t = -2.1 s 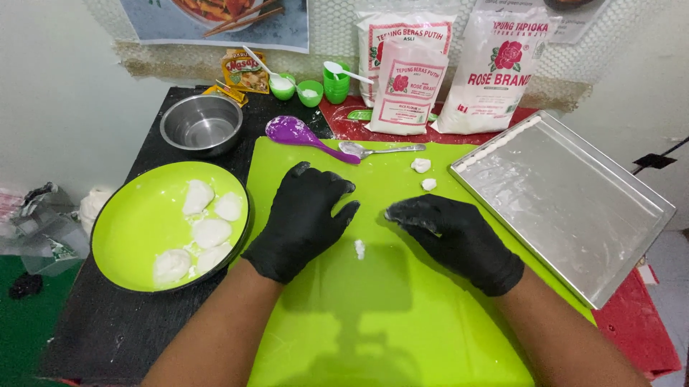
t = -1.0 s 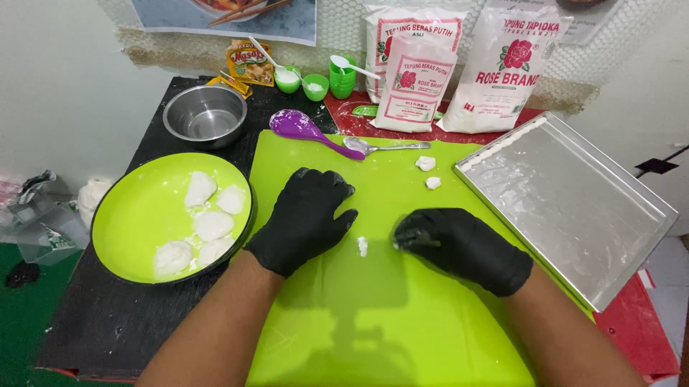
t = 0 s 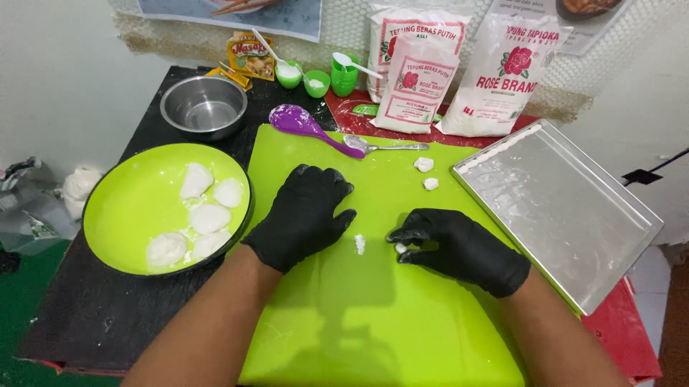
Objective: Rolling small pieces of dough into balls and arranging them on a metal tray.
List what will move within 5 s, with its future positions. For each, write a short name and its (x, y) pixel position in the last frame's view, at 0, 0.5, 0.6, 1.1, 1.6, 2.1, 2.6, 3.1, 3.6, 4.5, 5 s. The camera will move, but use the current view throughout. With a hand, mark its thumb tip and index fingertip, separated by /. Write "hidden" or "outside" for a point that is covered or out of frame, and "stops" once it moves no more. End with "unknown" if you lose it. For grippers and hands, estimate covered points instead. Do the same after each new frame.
small white dough piece: (401, 248) (398, 242) (397, 242) hidden hidden hidden (383, 227) (380, 224) (377, 222) (397, 242) (391, 231)
right hand: (395, 259)/(395, 245) (397, 248)/(397, 239) (413, 229)/(406, 218) (389, 297)/(390, 224) (383, 273)/(373, 210) (418, 325)/(406, 249) (369, 252)/(365, 190) (433, 346)/(418, 269) (357, 239)/(353, 175) (389, 282)/(384, 209) (396, 277)/(383, 212)

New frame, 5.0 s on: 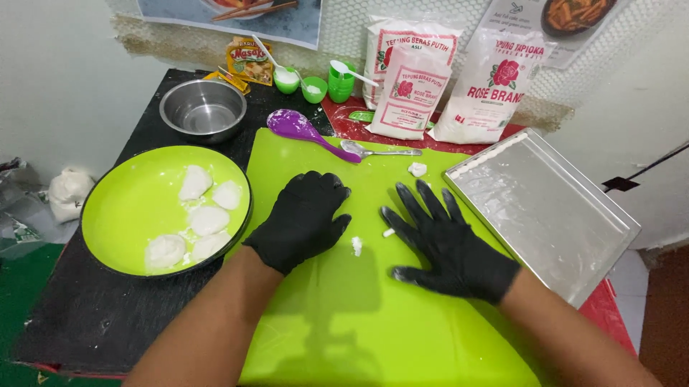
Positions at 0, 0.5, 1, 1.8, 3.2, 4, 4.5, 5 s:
small white dough piece: (389, 232) (404, 249) (446, 214) (462, 180) stops
right hand: (394, 277)/(382, 214) (411, 257)/(399, 243) (445, 212)/(438, 195) (461, 182)/(464, 172) (464, 185)/(467, 177) stops

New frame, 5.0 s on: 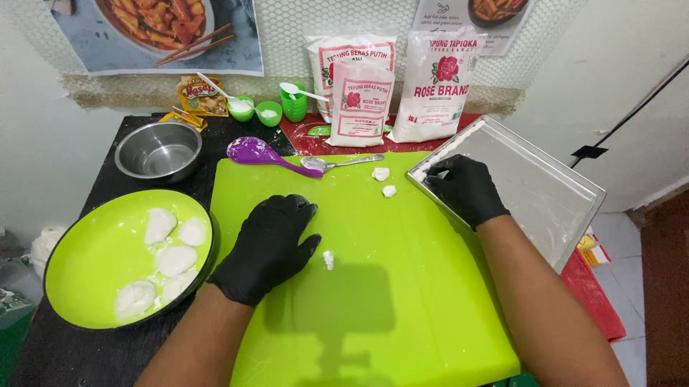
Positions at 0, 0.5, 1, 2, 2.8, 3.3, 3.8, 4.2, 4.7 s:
small white dough lump: (389, 190) (389, 190) (389, 190) (385, 192) (356, 217) (357, 219) (357, 219) (360, 223) (369, 228)
left hand: (318, 237)/(314, 208) (317, 238)/(314, 210) (318, 237)/(314, 209) (315, 234)/(313, 210) (358, 226)/(358, 210) (356, 226)/(354, 216) (358, 227)/(356, 219) (365, 228)/(361, 222) (343, 201)/(341, 191)
right hand: (427, 181)/(430, 172) (431, 184)/(429, 181) (429, 182)/(429, 174) (386, 196)/(384, 188) (367, 230)/(367, 219) (367, 233)/(367, 220) stops

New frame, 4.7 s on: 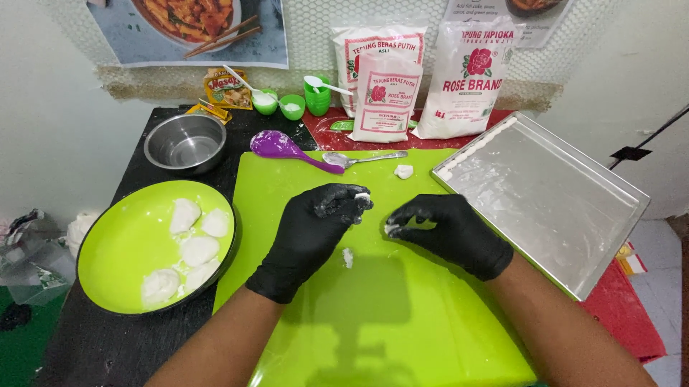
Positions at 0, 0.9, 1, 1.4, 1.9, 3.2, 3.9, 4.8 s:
small white dough lump: (391, 228) (391, 229) (391, 229) (391, 229) hidden (395, 266) (369, 256) (332, 243)
tiny white dough piece: (363, 197) (391, 188) (408, 175) (411, 182) (414, 189) stops
left hand: (365, 199)/(364, 189) (378, 214)/(374, 178) (367, 208)/(365, 174) (339, 207)/(338, 183) (330, 218)/(328, 210) stops
right hand: (392, 233)/(390, 224) (399, 202)/(389, 198) (416, 189)/(407, 181) (416, 192)/(419, 186) (389, 262)/(381, 259) (391, 275)/(388, 269) (373, 247)/(365, 244) (363, 251)/(340, 248)

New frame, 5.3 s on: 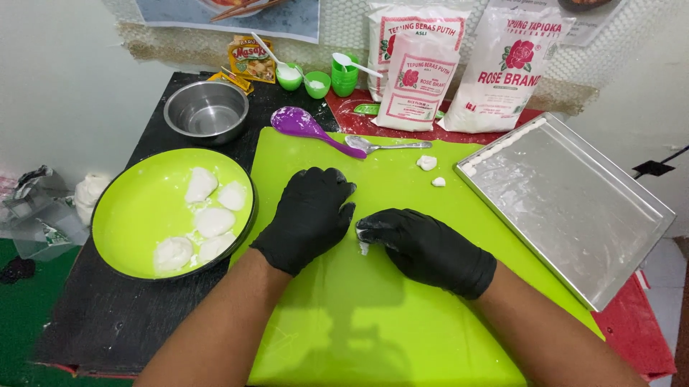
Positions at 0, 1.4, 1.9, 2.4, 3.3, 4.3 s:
small white dough lump: (360, 231) (366, 241) (383, 232) (380, 245) hidden (412, 259)
right hand: (384, 243)/(363, 237) (379, 244)/(367, 246) (384, 239)/(380, 228) (382, 248)/(382, 243) (377, 283)/(373, 271) (411, 262)/(411, 260)

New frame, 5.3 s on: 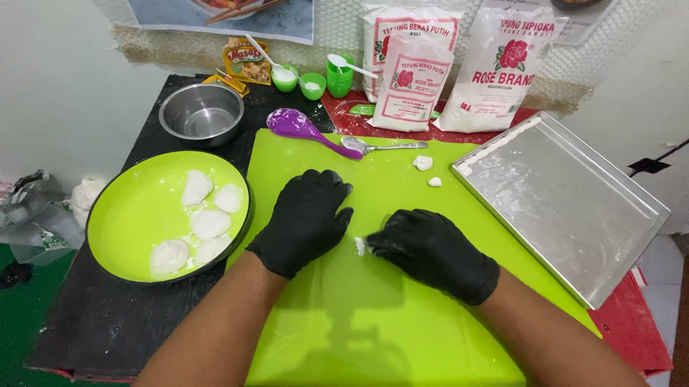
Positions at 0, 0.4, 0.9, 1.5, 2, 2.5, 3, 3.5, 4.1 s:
small white dough lump: (370, 249) (374, 243) (378, 236) (383, 228) (393, 219) (402, 211) (400, 220) (405, 223) (406, 225)
right hand: (377, 246)/(371, 247) (376, 311)/(374, 309) (398, 241)/(396, 235) (385, 231)/(382, 226) (398, 208)/(389, 198) (404, 214)/(401, 208) (400, 221)/(396, 217) (405, 229)/(405, 220) (404, 232)/(403, 221)

